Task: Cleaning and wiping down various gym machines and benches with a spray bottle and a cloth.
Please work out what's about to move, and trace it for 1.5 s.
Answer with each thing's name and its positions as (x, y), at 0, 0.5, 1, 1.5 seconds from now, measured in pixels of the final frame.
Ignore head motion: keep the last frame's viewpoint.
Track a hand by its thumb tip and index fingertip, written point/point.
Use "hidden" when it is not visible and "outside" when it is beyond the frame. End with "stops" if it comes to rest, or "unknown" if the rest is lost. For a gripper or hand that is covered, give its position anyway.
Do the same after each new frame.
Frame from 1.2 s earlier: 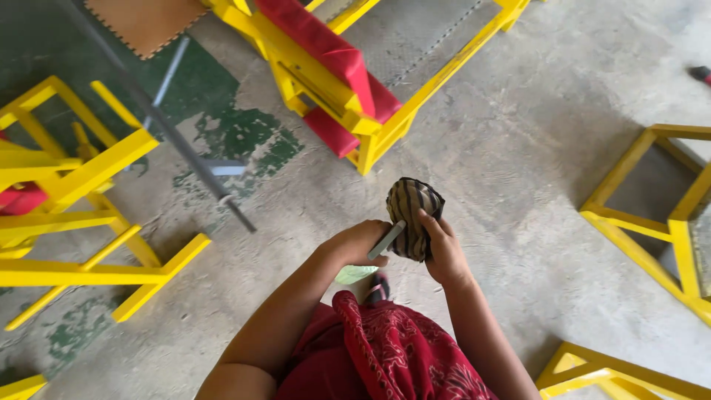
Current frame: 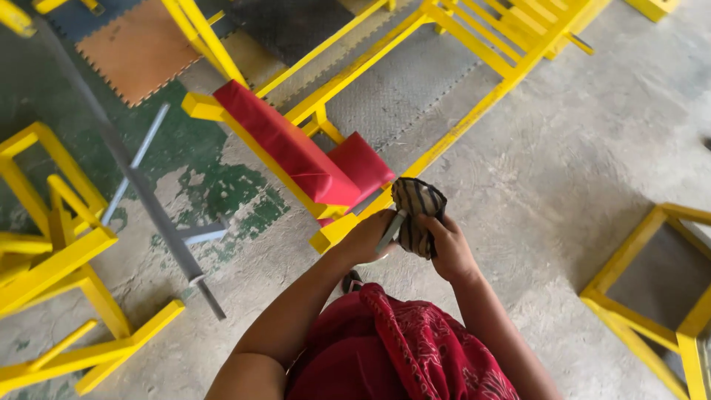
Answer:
dark striped cloth: (419, 213) (368, 126) (316, 91) (346, 119)
pale green spray bottle: (386, 236) (377, 183) stops
left hand: (396, 244)/(401, 221) (384, 183)/(373, 168) (378, 150)/(366, 149) (386, 163)/(359, 147)
right hand: (426, 216)/(416, 210) (382, 145)/(371, 131) (331, 103)/(315, 99) (371, 130)/(354, 129)

